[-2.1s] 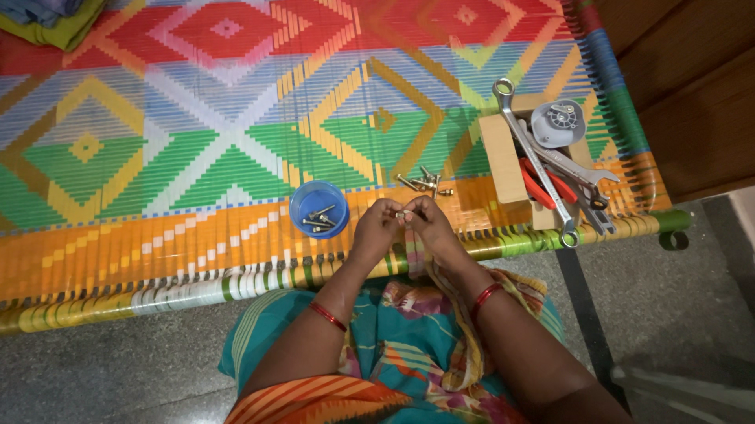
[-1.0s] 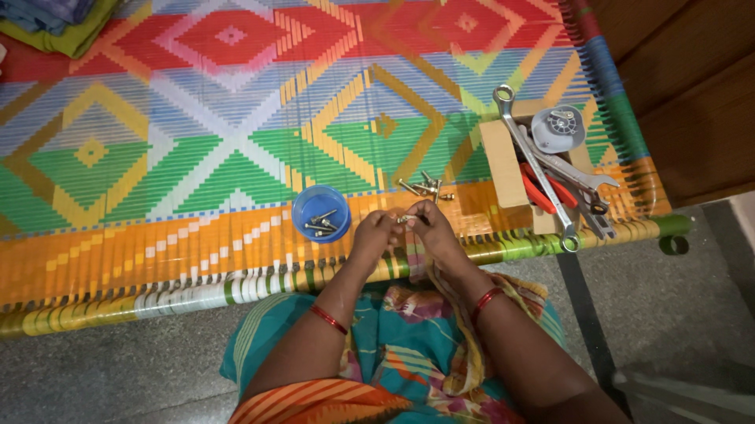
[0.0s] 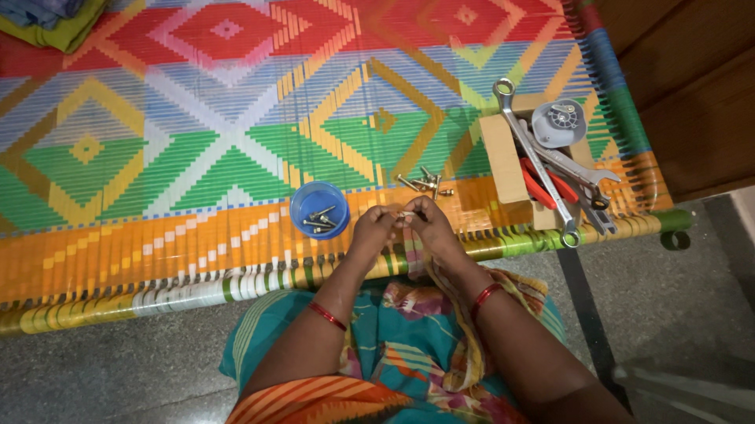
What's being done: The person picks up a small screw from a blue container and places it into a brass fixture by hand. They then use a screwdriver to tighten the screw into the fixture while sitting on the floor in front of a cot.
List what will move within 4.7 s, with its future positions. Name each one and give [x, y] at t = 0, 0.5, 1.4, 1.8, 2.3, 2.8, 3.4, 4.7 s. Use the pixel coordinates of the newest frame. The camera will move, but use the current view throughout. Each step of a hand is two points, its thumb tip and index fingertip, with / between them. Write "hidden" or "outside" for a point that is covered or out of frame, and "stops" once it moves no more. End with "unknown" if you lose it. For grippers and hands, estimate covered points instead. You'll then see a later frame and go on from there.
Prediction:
metal bolt with nut: [402, 214] [402, 215] [358, 181] hidden hidden hidden hidden hidden
metal bolt with nut: [408, 183] [408, 183] [408, 183] [408, 183] [405, 186] [404, 194] [404, 204] [393, 217]
yellow checked cloth rag: [454, 309] [454, 309] [455, 299] [456, 301] [464, 311] [459, 312] [465, 313] [437, 282]
left hand: [393, 212]/[398, 214] [391, 213]/[393, 216] [348, 192]/[352, 175] [321, 209]/[317, 204] [379, 205]/[382, 206] [393, 235]/[392, 235] [384, 223]/[387, 215] [393, 210]/[393, 217]
right hand: [406, 215]/[407, 212] [406, 217]/[407, 212] [417, 213]/[418, 212] [421, 207]/[423, 205] [413, 214]/[412, 183] [403, 218]/[406, 188] [400, 219]/[415, 218] [405, 216]/[404, 214]

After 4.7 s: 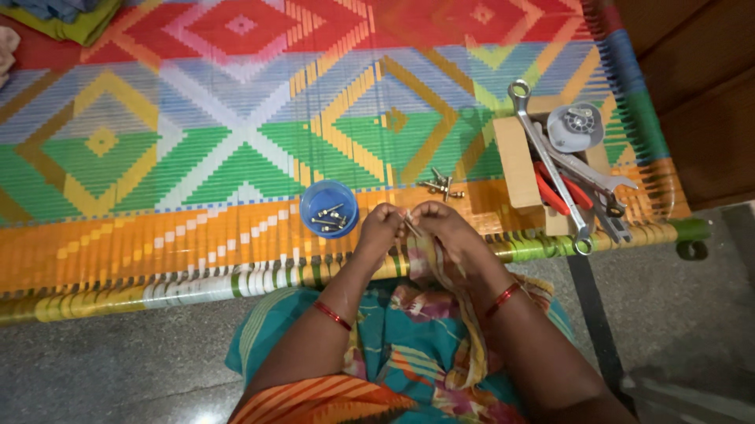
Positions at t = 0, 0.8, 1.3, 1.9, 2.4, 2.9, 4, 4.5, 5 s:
left hand: [403, 210]/[403, 217] [401, 216]/[403, 214] [409, 214]/[409, 208] [395, 203]/[392, 206] [394, 209]/[395, 215] [408, 208]/[404, 202] [403, 206]/[401, 201] [391, 207]/[388, 209] [393, 212]/[392, 215]
right hand: [415, 216]/[415, 213] [409, 218]/[409, 212] [420, 210]/[421, 220] [434, 198]/[428, 197] [402, 217]/[403, 208] [418, 204]/[411, 217] [422, 200]/[413, 214] [410, 207]/[413, 222] [436, 216]/[445, 194]

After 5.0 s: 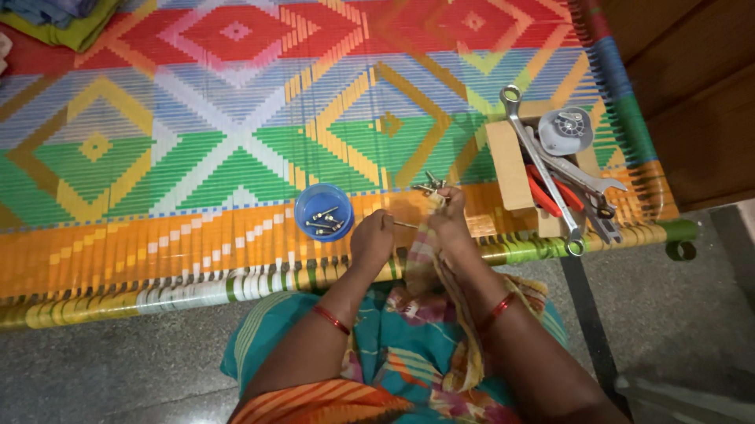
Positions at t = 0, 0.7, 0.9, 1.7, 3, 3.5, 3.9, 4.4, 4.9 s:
yellow checked cloth rag: [444, 277] [492, 294] [463, 312] [444, 288] [450, 302] [448, 300] [449, 301] [441, 286] [441, 279]
left hand: [389, 214]/[388, 217] [387, 211]/[388, 226] [393, 210]/[393, 228] [398, 218]/[400, 212] [389, 215]/[387, 219] [400, 217]/[399, 214] [388, 210]/[386, 219] [400, 213]/[400, 204] [394, 206]/[399, 216]
right hand: [431, 217]/[441, 195] [397, 231]/[390, 213] [402, 221]/[391, 224] [411, 215]/[411, 220] [402, 218]/[403, 220] [408, 215]/[409, 219] [403, 224]/[404, 221] [418, 209]/[418, 215] [421, 203]/[425, 213]

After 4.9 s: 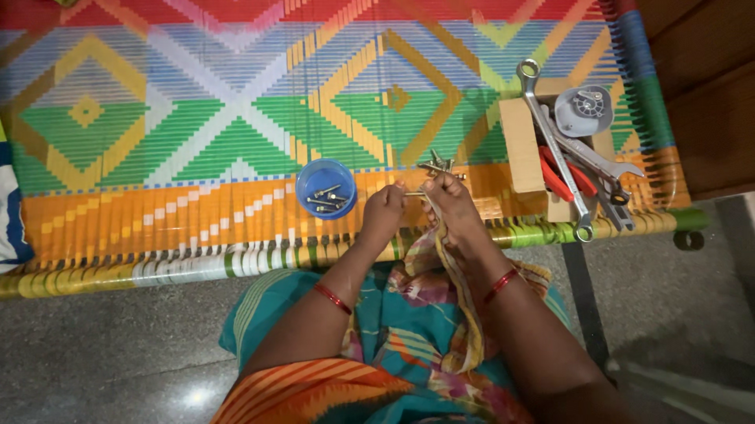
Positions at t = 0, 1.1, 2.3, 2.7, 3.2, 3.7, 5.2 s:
metal bolt with nut: hidden hidden [419, 171] [404, 185] [410, 183] [398, 194] [421, 249]
yellow checked cloth rag: [445, 261] [450, 262] [444, 262] [444, 271] [440, 250] [444, 275] [458, 309]
left hand: [399, 185]/[404, 195] [395, 180]/[389, 187] [411, 193]/[407, 183] [400, 191]/[404, 191] [397, 186]/[394, 183] [391, 180]/[395, 198] [410, 235]/[409, 236]
right hand: [428, 182]/[432, 193] [428, 198]/[431, 193] [422, 186]/[423, 185] [414, 199]/[410, 188] [436, 177]/[436, 163] [406, 196]/[402, 188] [415, 250]/[419, 246]

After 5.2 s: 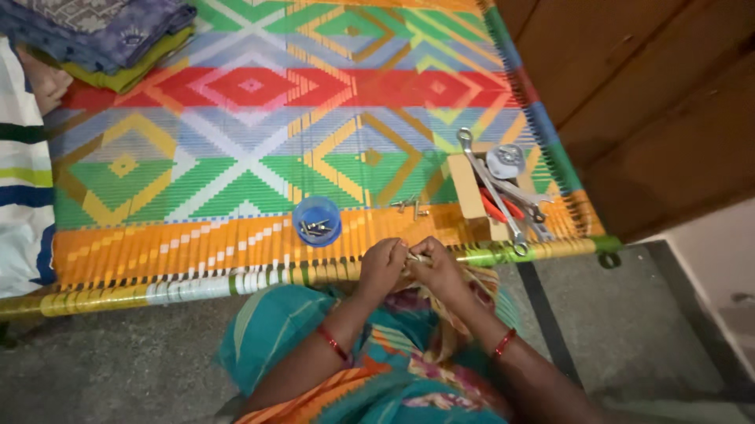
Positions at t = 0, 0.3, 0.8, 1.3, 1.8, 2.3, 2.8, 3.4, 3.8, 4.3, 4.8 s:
metal bolt with nut: [413, 256] [413, 251] [414, 241] [414, 231] [404, 248] [404, 252] [399, 257] [400, 260] [406, 260] [407, 246] [403, 240]
yellow checked cloth rag: [451, 312] [429, 297] [433, 293] [448, 308] [449, 310] [437, 331] [439, 340] [445, 342] [448, 339] [439, 324] [438, 318]
left hand: [402, 242]/[402, 244] [407, 235]/[404, 253] [409, 223]/[408, 247] [406, 233]/[415, 222] [393, 250]/[398, 238] [393, 255]/[397, 246] [397, 257]/[403, 253] [393, 242]/[395, 255] [403, 248]/[398, 255] [401, 245]/[406, 234] [391, 239]/[397, 235]
right hand: [408, 257]/[412, 253] [418, 262]/[418, 248] [419, 240]/[421, 257] [424, 232]/[420, 252] [446, 245]/[443, 237] [428, 259]/[435, 240] [415, 266]/[413, 256] [413, 275]/[406, 267] [411, 268]/[418, 277] [419, 243]/[417, 257] [409, 246]/[412, 237]

